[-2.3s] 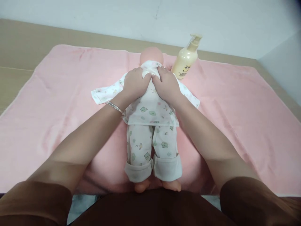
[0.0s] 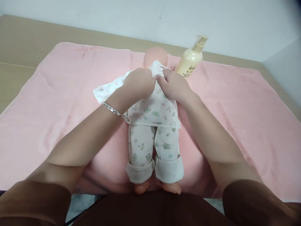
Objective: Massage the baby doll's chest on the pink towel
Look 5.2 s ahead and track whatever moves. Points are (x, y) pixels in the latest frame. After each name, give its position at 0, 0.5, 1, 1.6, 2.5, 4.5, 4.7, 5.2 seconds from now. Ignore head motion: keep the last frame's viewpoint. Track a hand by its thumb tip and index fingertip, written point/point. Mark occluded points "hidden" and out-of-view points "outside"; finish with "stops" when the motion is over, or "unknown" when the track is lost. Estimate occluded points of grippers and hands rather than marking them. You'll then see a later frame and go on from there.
left hand: (155, 78)/(151, 85) (151, 68)/(151, 76) unknown
right hand: (157, 74)/(159, 82) (153, 80)/(155, 86) (156, 73)/(156, 79) (156, 73)/(155, 73) (156, 77)/(149, 66) (182, 58)/(186, 32) (182, 58)/(191, 33) (180, 65)/(195, 33)

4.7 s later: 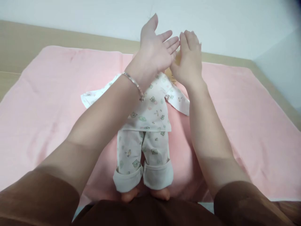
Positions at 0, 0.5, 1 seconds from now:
left hand: (151, 23)/(175, 31) (118, 43)/(142, 41) (99, 53)/(127, 14)
right hand: (169, 60)/(176, 35) (167, 67)/(180, 35) (164, 64)/(180, 31)

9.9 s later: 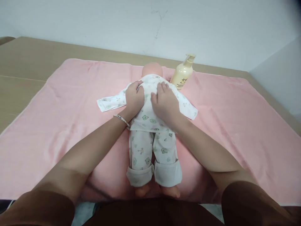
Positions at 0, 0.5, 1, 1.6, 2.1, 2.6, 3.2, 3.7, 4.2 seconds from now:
left hand: (140, 88)/(145, 83) (140, 89)/(145, 84) (140, 88)/(144, 83) (139, 88)/(145, 84) (147, 87)/(147, 86) (147, 88)/(149, 86) (148, 88)/(151, 89) (148, 90)/(150, 91) (153, 92)/(150, 100)
right hand: (153, 94)/(157, 84) (154, 87)/(156, 84) (152, 90)/(143, 84) (150, 91)/(146, 84) (152, 90)/(154, 92) (154, 89)/(157, 94) (154, 90)/(155, 91) (153, 90)/(153, 87) unknown

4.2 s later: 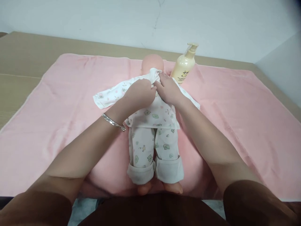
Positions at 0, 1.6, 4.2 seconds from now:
left hand: (152, 87)/(149, 95) (148, 78)/(147, 83) (146, 78)/(148, 77)

